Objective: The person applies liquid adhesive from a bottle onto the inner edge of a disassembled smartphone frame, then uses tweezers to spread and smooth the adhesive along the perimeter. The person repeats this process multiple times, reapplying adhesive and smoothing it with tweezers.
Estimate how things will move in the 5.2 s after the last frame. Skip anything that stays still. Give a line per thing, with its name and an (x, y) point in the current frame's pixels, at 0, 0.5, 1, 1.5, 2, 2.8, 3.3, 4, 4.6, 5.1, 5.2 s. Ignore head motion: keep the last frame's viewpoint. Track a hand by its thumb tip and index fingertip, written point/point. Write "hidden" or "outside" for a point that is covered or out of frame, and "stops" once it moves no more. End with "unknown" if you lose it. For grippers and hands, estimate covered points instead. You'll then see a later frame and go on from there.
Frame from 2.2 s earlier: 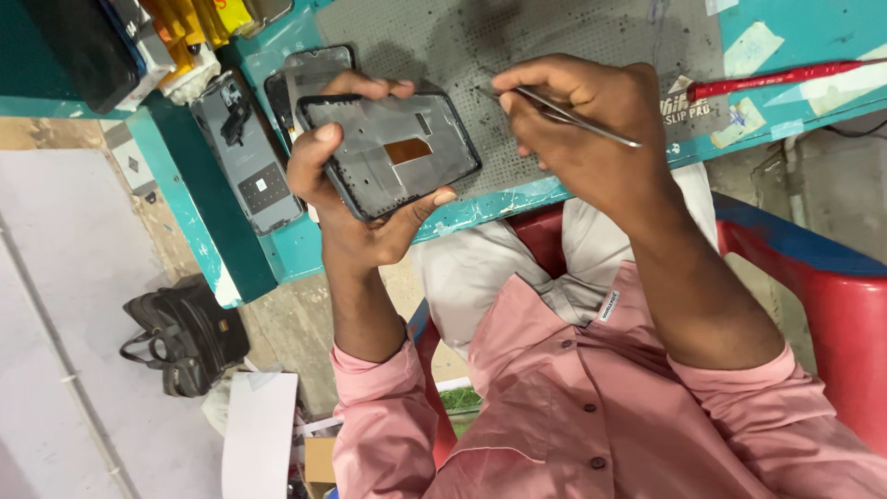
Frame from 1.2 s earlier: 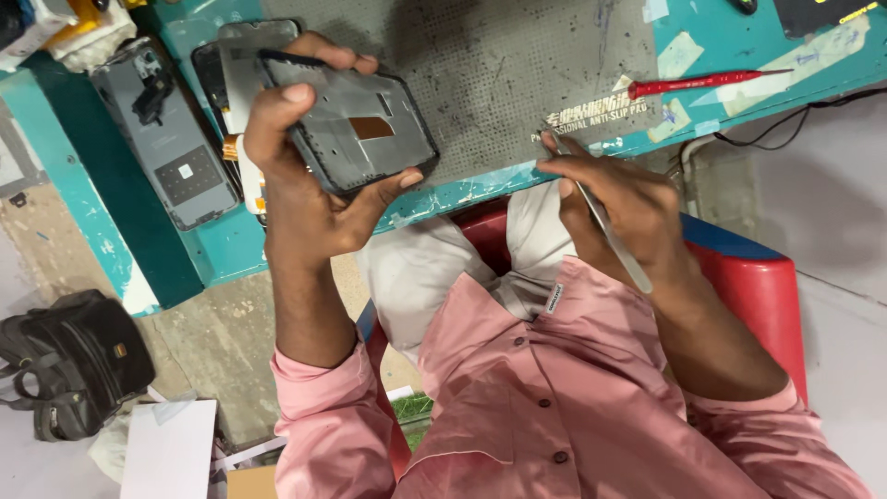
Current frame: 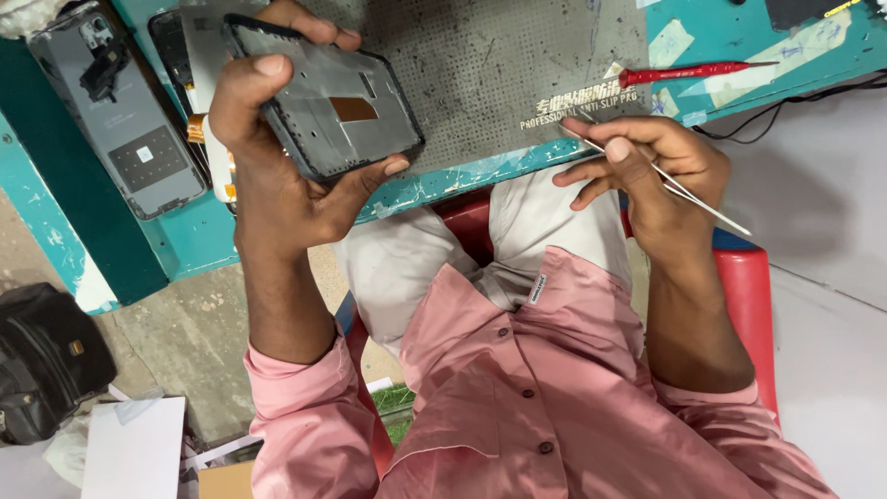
smartphone frame: (333, 103) (334, 130) (331, 129) (332, 131) (336, 136) (368, 192) (375, 194) (370, 181) (333, 111) stops
metal tweezers: (660, 175) (629, 200) (629, 188) (623, 198) (668, 201) (503, 216) (502, 213) (492, 207) (495, 193) (496, 181) (475, 157)
left hand: (419, 162)/(274, 74) (415, 182)/(291, 119) (417, 177)/(289, 122) (422, 176)/(292, 126) (418, 186)/(295, 138) (361, 288)/(355, 178) (371, 297)/(361, 179) (359, 258)/(355, 142) (409, 178)/(273, 77) stops
right hand: (616, 142)/(597, 130) (565, 169)/(587, 139) (618, 176)/(600, 142) (615, 164)/(617, 102) (627, 167)/(624, 135) (467, 204)/(461, 157) (466, 200)/(458, 158) (463, 196)/(448, 153) (464, 177)/(442, 138) (460, 160)/(435, 125) (448, 141)/(426, 106)

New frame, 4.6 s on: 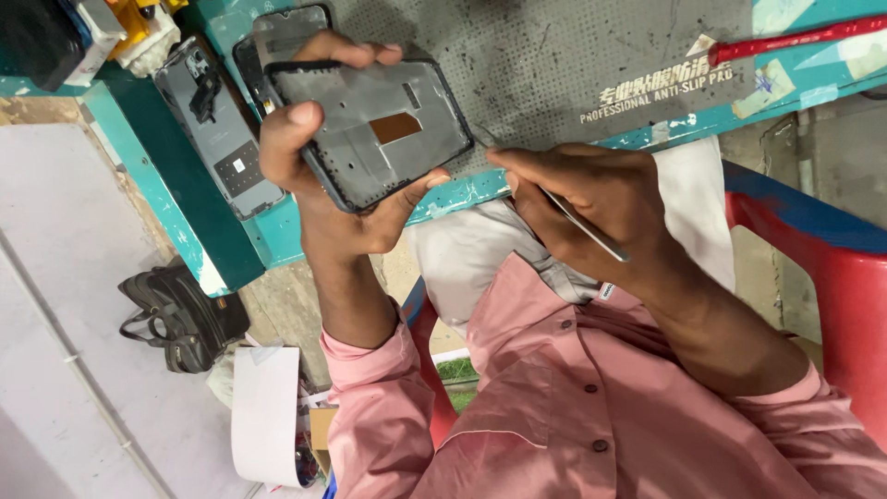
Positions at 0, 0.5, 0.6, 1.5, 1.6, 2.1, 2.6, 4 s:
metal tweezers: (552, 194) (552, 181) (531, 154) (529, 166) (530, 151) (518, 177) (521, 212) (509, 153)
left hand: (457, 184)/(310, 116) (460, 183)/(312, 113) (457, 183)/(311, 112) (465, 170)/(330, 98) (465, 171)/(331, 98) (463, 173)/(328, 105) (452, 178)/(313, 116) (454, 177)/(318, 106)
right hand: (519, 176)/(494, 139) (514, 160)/(486, 126) (502, 139)/(478, 104) (495, 150)/(493, 117) (498, 144)/(509, 117) (505, 165)/(491, 133) (522, 206)/(499, 178) (494, 145)/(475, 103)

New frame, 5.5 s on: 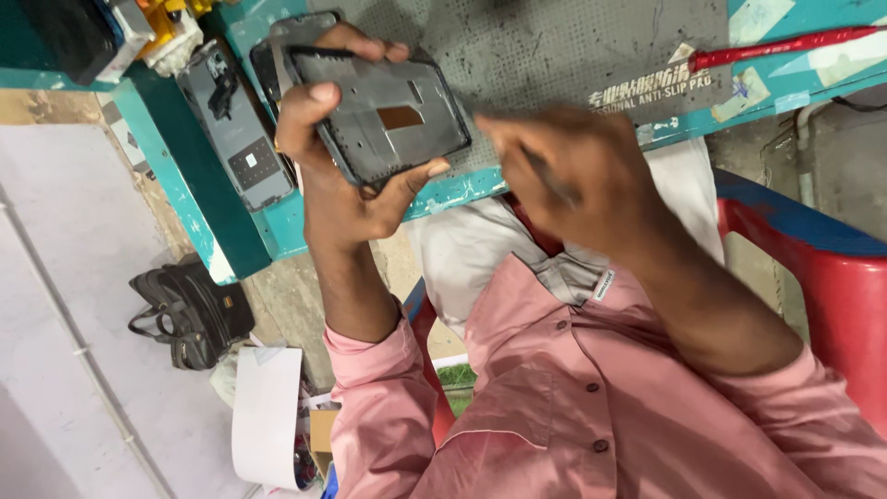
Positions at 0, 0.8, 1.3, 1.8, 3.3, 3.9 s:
smartphone frame: (384, 116) (378, 114) (262, 150) (274, 174) (263, 235) (264, 224)
metal tweezers: (527, 155) (509, 124) (523, 48) stops
green and black brush: outside outside outside hidden (393, 287) (343, 273)
left hand: (454, 173)/(330, 96) (448, 163)/(326, 87) (236, 216)/(205, 62) (229, 231)/(253, 90) (244, 300)/(301, 192) (214, 241)/(237, 224)
right hand: (504, 153)/(487, 124) (493, 122)/(480, 91) outside outside (451, 248)/(449, 263) (433, 238)/(424, 233)

